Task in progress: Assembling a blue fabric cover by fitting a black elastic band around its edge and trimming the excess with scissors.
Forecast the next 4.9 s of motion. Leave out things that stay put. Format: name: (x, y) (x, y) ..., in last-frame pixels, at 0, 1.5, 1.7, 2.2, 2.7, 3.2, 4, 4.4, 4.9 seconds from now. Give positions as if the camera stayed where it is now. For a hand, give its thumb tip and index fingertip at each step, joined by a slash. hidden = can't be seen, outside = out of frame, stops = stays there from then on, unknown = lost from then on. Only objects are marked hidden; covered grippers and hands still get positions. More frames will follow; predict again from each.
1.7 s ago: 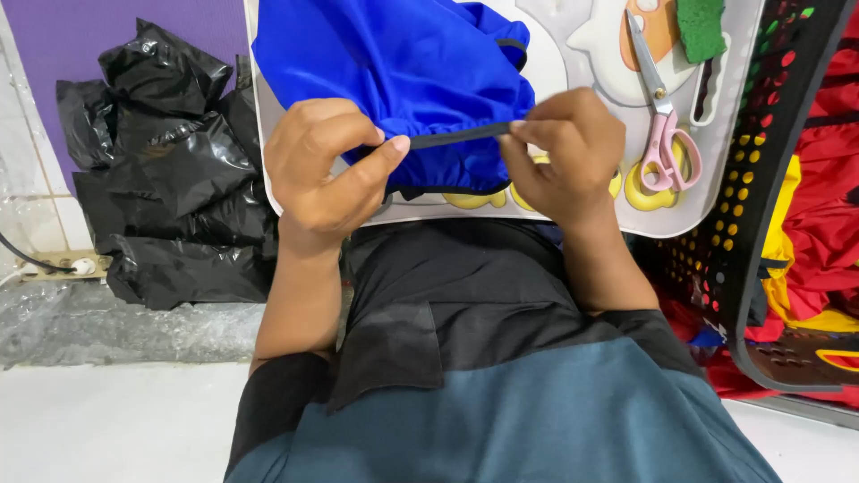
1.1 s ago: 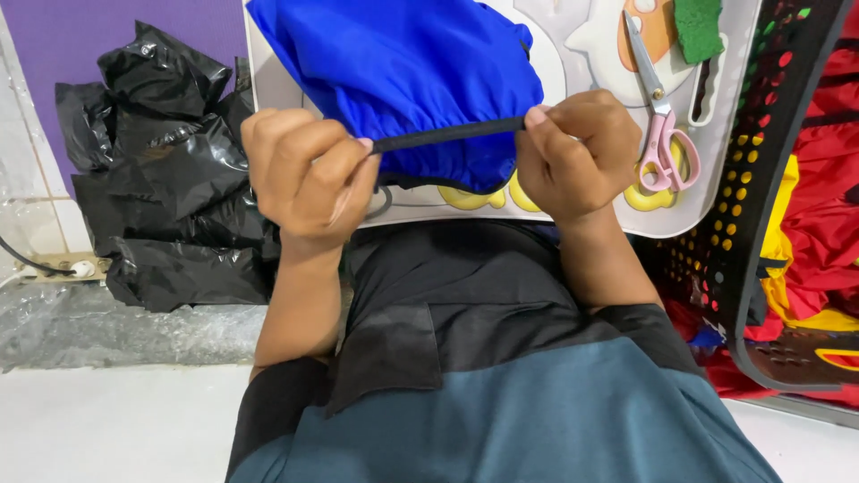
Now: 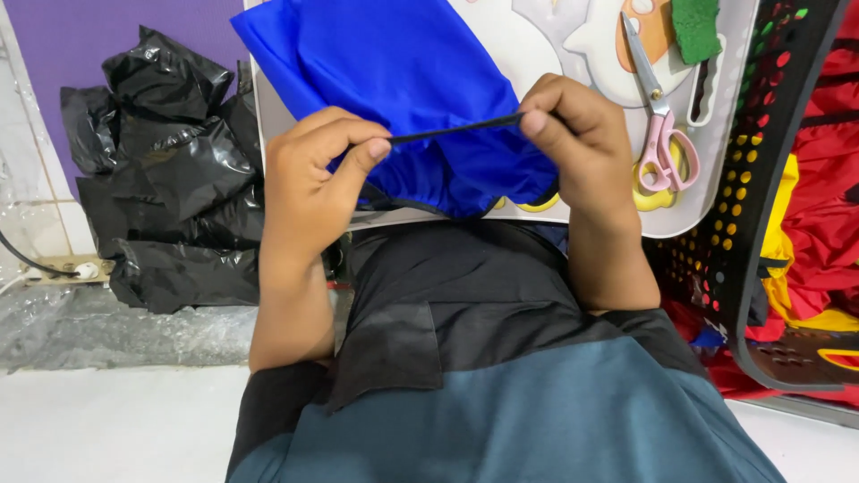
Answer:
blue fabric cover with black elastic trim: (409, 94) (418, 73) (412, 87) (421, 91) (431, 92) (433, 92) (433, 92) (429, 95) (422, 101)
left hand: (388, 136)/(393, 143) (421, 128)/(437, 119) (438, 165)/(419, 117) (334, 137)/(344, 161) (332, 150)/(343, 175) (338, 137)/(343, 163) (382, 153)/(403, 130) (411, 152)/(408, 129) (388, 136)/(395, 151)
right hand: (524, 112)/(526, 130) (452, 115)/(464, 86) (499, 94)/(493, 93) (571, 84)/(564, 95) (602, 91)/(584, 91) (592, 86)/(583, 97) (553, 106)/(555, 114) (550, 106)/(541, 104) (518, 104)/(514, 117)

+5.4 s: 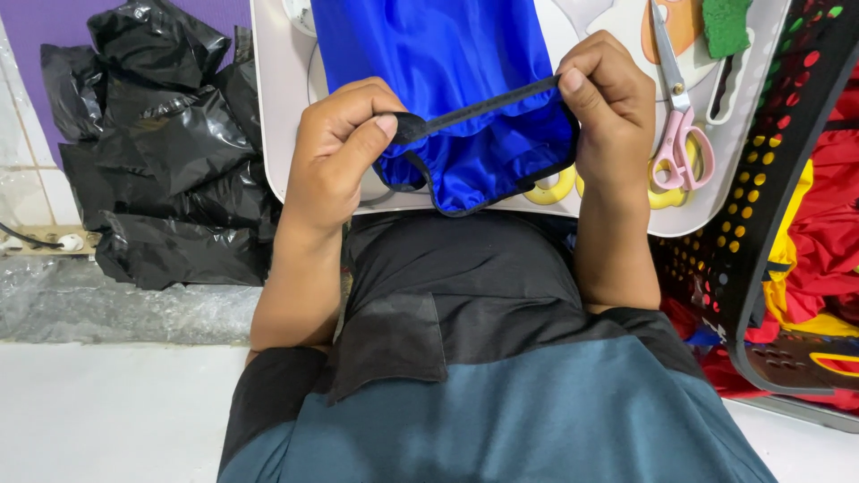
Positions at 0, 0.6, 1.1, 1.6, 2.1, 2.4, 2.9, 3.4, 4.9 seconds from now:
blue fabric cover with black elastic trim: (446, 87) (446, 88) (465, 57) (456, 65) (453, 77) (450, 74) (447, 80) (456, 82) (455, 84)
pink-handled scissors: (679, 103) (679, 103) (679, 103) (679, 103) (679, 103) (679, 103) (679, 103) (679, 103) (719, 129)
left hand: (393, 119)/(405, 143) (394, 121)/(397, 146) (435, 120)/(440, 131) (440, 122)/(453, 121) (466, 138)/(466, 127) (466, 138)/(465, 103) (473, 139)/(467, 124) (460, 126)/(454, 125) (431, 122)/(434, 131)
right hand: (563, 69)/(561, 91) (569, 67)/(566, 91) (473, 143)/(464, 97) (484, 113)/(481, 108) (496, 114)/(492, 116) (491, 119)/(486, 123) (484, 128)/(478, 137) (529, 123)/(528, 106) (680, 197)/(682, 180)

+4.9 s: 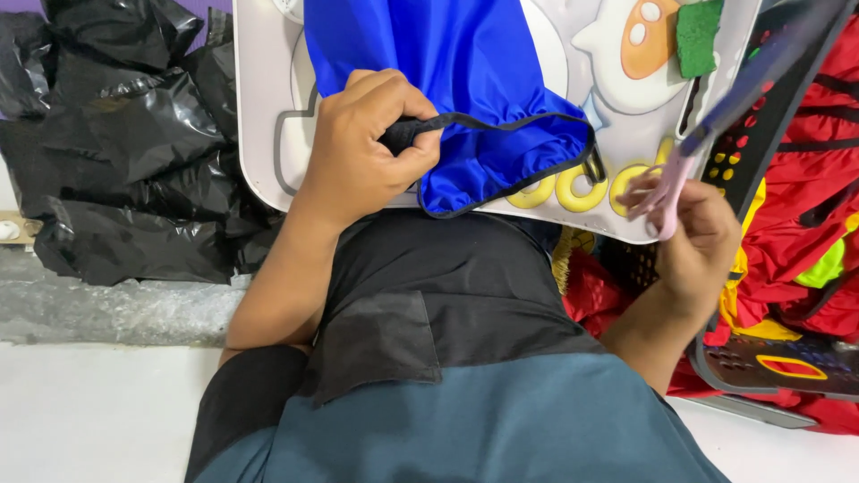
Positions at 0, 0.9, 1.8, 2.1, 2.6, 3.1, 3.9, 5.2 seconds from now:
blue fabric cover with black elastic trim: (450, 87) (429, 94) (430, 99) (430, 98) (429, 99) (427, 100) (429, 99) (450, 86)
pink-handled scissors: (687, 148) (569, 159) (562, 154) (561, 155) (554, 157) (573, 149) (546, 162) (639, 125)
left hand: (423, 124)/(426, 133) (422, 145)/(419, 149) (424, 159)/(421, 161) (423, 164)/(420, 166) (421, 167)/(419, 170) (421, 166)/(421, 169) (430, 168)/(435, 165) (419, 146)/(409, 140)
right hand: (652, 209)/(654, 193) (545, 182)/(603, 164) (570, 162)/(604, 158) (569, 156)/(601, 156) (564, 154)/(597, 159) (549, 155)/(600, 162) (531, 179)/(574, 162) (623, 176)/(640, 168)

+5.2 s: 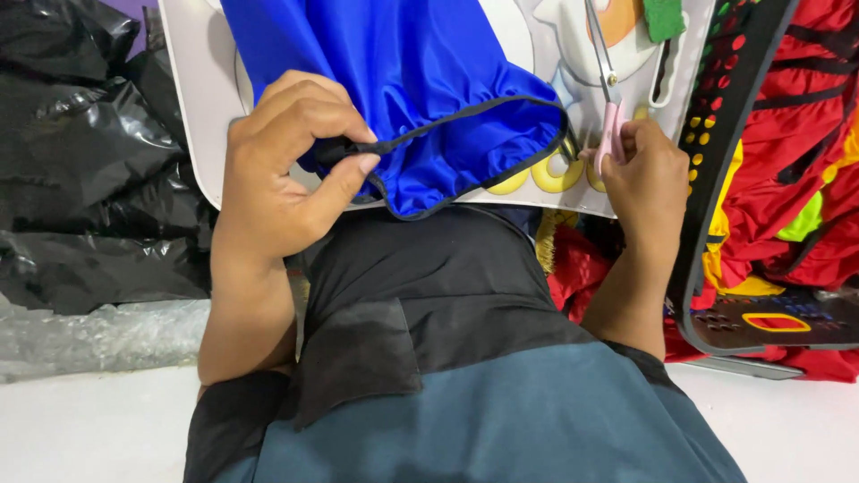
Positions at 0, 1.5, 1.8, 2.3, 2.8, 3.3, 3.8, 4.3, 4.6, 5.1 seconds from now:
left hand: (377, 149)/(365, 144) (382, 137)/(395, 179) (394, 151)/(402, 180) (383, 130)/(390, 128) (372, 147)/(377, 137) (394, 162)/(391, 150) (395, 162)/(388, 166) (417, 149)/(414, 133) (417, 145)/(405, 139) (413, 142)/(415, 128)
right hand: (600, 151)/(617, 140) (502, 158)/(477, 168) (431, 117)/(443, 120) (452, 103)/(464, 106) (436, 139)/(424, 134) (429, 127)/(440, 136) (439, 118)/(457, 123) (436, 124)/(454, 138) (437, 126)/(459, 131) (425, 150)/(441, 147)

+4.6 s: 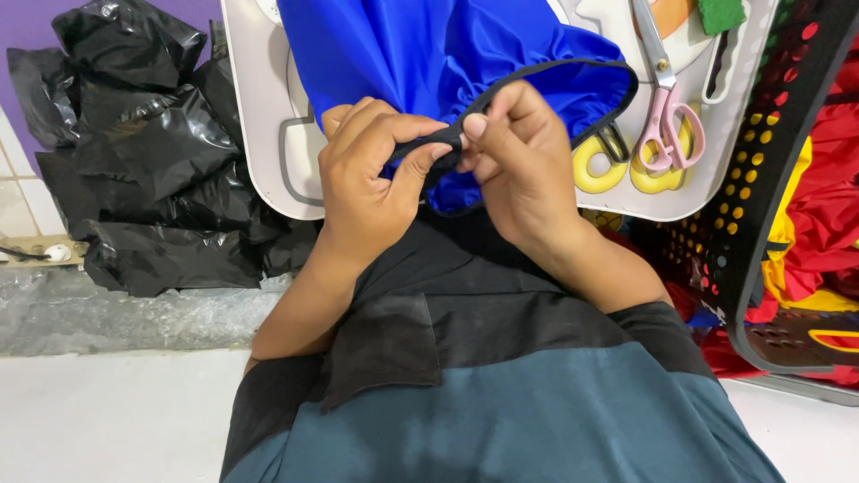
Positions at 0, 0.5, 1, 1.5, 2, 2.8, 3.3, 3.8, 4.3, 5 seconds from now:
black thread snips: (611, 138) (611, 138) (611, 138) (615, 137) (719, 133) (492, 152) (495, 147) (493, 147) (495, 148) (556, 167)
left hand: (450, 138)/(439, 132) (444, 134)/(448, 121) (422, 123)/(419, 123) (434, 123)/(431, 122) (442, 126)/(450, 121) (446, 152)/(462, 137) (451, 149)/(461, 134) (443, 151)/(456, 139) (444, 153)/(457, 141) (458, 143)/(455, 129)
right hand: (470, 120)/(493, 125) (457, 143)/(474, 140) (616, 113)/(614, 115) (613, 135)/(624, 124) (715, 133)/(732, 105) (498, 161)/(507, 133) (504, 150)/(510, 131) (498, 160)/(501, 128) (498, 156)/(506, 129) (502, 149)/(510, 139)

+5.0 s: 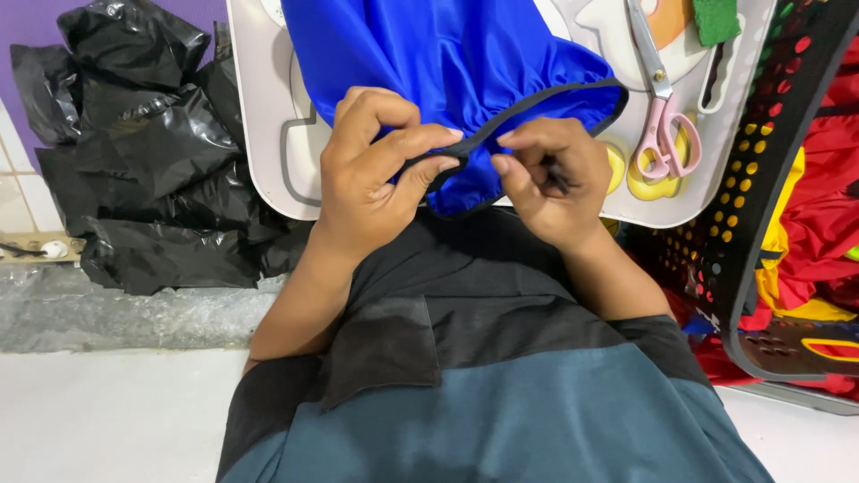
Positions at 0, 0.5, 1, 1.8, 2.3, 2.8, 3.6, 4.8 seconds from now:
blue fabric cover with black elastic trim: (446, 78) (442, 79) (436, 78) (435, 53) (416, 78) (417, 86) (412, 85) (440, 75)
black thread snips: (553, 172) (528, 159) (536, 145) (533, 149) (569, 89) (578, 86) (548, 145) (590, 110)
left hand: (457, 147)/(455, 133) (456, 149)/(461, 144) (445, 134)/(437, 132) (329, 71)/(345, 74) (353, 127)/(354, 155) (345, 126)/(347, 160) (388, 117)/(396, 110) (385, 114)/(385, 120)
right hand: (501, 153)/(509, 144) (482, 145)/(480, 138) (509, 136)/(484, 120) (475, 95)/(479, 92) (524, 94)/(509, 110) (536, 87)/(522, 97) (499, 111)/(510, 82) (545, 85)/(536, 83)

